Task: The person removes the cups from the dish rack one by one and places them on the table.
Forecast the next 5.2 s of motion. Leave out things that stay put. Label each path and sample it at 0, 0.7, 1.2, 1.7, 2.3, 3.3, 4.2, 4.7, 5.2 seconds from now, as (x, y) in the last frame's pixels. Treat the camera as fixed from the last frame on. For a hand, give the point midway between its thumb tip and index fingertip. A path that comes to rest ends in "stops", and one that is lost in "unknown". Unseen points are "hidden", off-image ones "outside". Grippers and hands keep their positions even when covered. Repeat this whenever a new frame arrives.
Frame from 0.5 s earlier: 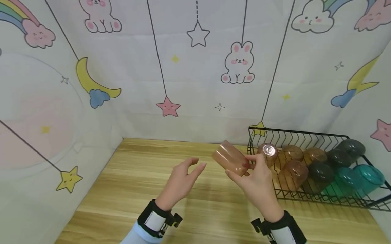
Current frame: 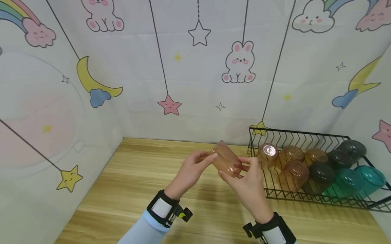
pink translucent cup: (227, 159) (220, 160) (206, 153) (172, 143) (151, 147) stops
left hand: (208, 152) (212, 152) (200, 148) (168, 139) (149, 142) (145, 142) (192, 154) (204, 168) (204, 171)
right hand: (226, 165) (220, 166) (226, 164) (228, 168) (221, 172) (223, 171) (254, 153) stops

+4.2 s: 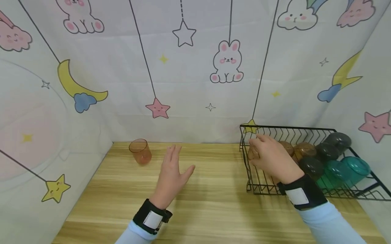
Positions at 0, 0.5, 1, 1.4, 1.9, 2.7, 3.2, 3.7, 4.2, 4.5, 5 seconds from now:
pink translucent cup: (256, 152) (255, 153) (254, 154) (255, 154) (257, 151) (241, 150) (224, 158) (215, 161) (211, 162) stops
left hand: (184, 155) (196, 169) (197, 172) (197, 171) (196, 173) (197, 174) (194, 169) (196, 165) (198, 162) (198, 159) (198, 156)
right hand: (245, 151) (248, 151) (246, 153) (247, 153) (253, 149) (237, 151) (221, 159) (214, 163) (211, 167) (209, 168) (207, 168)

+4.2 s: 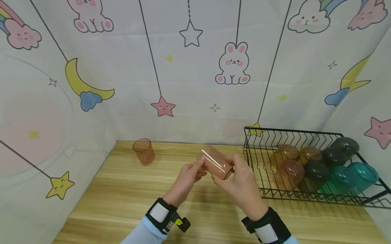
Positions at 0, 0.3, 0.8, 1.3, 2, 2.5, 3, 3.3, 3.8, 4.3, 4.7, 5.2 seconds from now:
pink translucent cup: (216, 162) (215, 163) (214, 164) (214, 164) (194, 152) (172, 151) (167, 151) stops
left hand: (202, 161) (202, 159) (203, 156) (208, 158) (189, 148) (168, 147) (164, 147) (162, 148) (162, 149) (174, 149) (191, 158) (201, 170)
right hand: (216, 167) (214, 168) (212, 168) (210, 171) (214, 167) (214, 168) (215, 169) (215, 170) (220, 165) (260, 158) (273, 160) (277, 165)

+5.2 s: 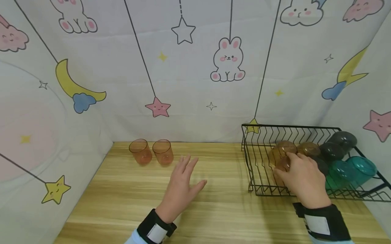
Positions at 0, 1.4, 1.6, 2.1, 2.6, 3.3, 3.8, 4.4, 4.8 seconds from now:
pink translucent cup: (283, 171) (281, 172) (280, 171) (276, 150) (242, 150) (220, 159) (217, 163) (215, 166) (214, 167)
left hand: (198, 169) (200, 174) (200, 174) (199, 172) (199, 167) (201, 161) (202, 158) (206, 159) (208, 160)
right hand: (275, 162) (273, 167) (273, 164) (272, 148) (241, 154) (219, 162) (215, 166) (211, 168) (210, 168)

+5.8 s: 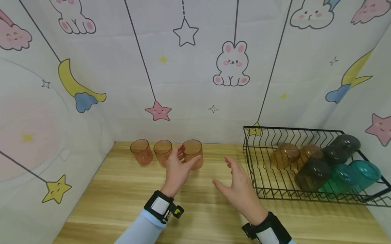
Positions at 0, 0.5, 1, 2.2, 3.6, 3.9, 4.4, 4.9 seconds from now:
pink translucent cup: (193, 155) (187, 153) stops
amber translucent cup: (285, 156) (285, 156) (285, 156) hidden (280, 157) (280, 156) (280, 156) (274, 149)
left hand: (189, 150) (183, 149) (181, 149) (197, 154) (207, 173) stops
right hand: (215, 167) (212, 170) (212, 172) (258, 152) (274, 154) (274, 152) (274, 152) (271, 147)

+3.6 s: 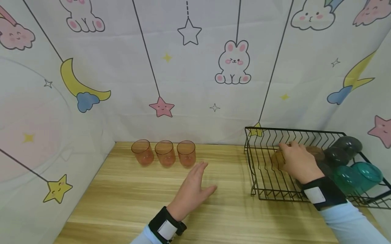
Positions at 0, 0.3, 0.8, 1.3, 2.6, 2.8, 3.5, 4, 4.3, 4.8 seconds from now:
amber translucent cup: (282, 157) (281, 157) (282, 157) (276, 149) (239, 156) (234, 156) (224, 160) (224, 163) stops
left hand: (208, 173) (208, 174) (207, 174) (208, 174) (208, 174) (207, 171) (210, 162) (209, 160) (212, 160) (213, 159)
right hand: (275, 155) (275, 153) (276, 152) (273, 148) (239, 160) (235, 161) (225, 165) (223, 166) (222, 166) (220, 169)

